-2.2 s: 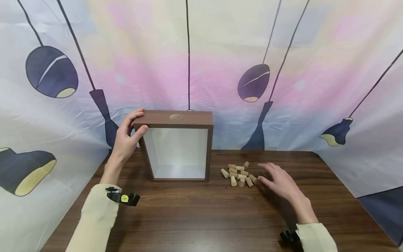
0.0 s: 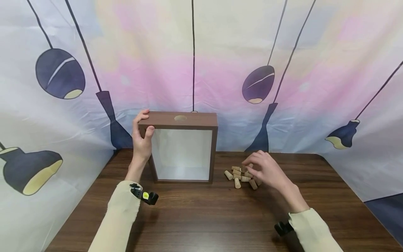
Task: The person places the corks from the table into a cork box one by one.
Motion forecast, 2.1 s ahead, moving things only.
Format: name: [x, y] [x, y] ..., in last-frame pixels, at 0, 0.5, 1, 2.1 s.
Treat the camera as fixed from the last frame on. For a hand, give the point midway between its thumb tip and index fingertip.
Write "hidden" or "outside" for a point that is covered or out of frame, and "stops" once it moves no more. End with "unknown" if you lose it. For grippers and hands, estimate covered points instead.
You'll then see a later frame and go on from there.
brown cork: [244, 169] [239, 151] [230, 132] [178, 112]
right hand: [240, 168] [235, 151] [226, 132] [174, 107]

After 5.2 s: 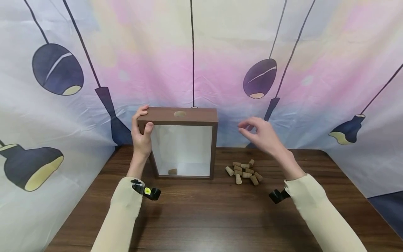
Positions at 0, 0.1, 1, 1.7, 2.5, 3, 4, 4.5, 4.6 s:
tan cork: [254, 180] [254, 180] [254, 180] [254, 180] [252, 173] [251, 182] [250, 170] [244, 153] [243, 150]
right hand: [234, 129] [235, 133] [249, 169] [249, 182] [248, 174] [246, 183] [247, 170] [241, 154] [239, 151]

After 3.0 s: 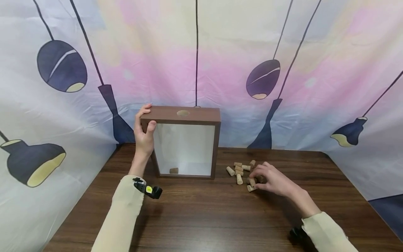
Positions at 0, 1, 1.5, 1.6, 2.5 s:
tan cork: [253, 182] [253, 170] [247, 153] [246, 150] [226, 114]
right hand: [247, 183] [248, 171] [243, 154] [241, 151] [222, 115]

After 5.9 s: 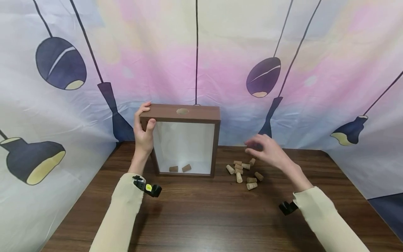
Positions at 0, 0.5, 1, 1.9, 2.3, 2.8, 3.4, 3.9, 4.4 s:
pale cork: [252, 185] [252, 185] [251, 186] [251, 186] [251, 182] [249, 171] [243, 154] [237, 138] [225, 121]
right hand: [241, 148] [242, 172] [246, 185] [247, 187] [248, 183] [246, 173] [241, 156] [235, 139] [225, 121]

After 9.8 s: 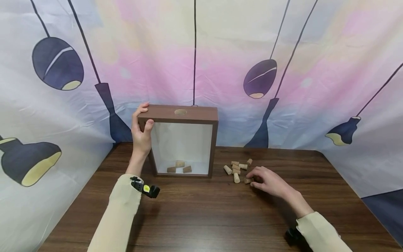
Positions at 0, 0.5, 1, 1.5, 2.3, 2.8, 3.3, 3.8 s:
tan cork: [249, 181] [249, 179] [249, 177] [247, 173] [243, 154] [239, 141] [235, 127] [225, 112]
right hand: [244, 182] [244, 180] [244, 177] [242, 174] [240, 156] [236, 143] [231, 129] [222, 113]

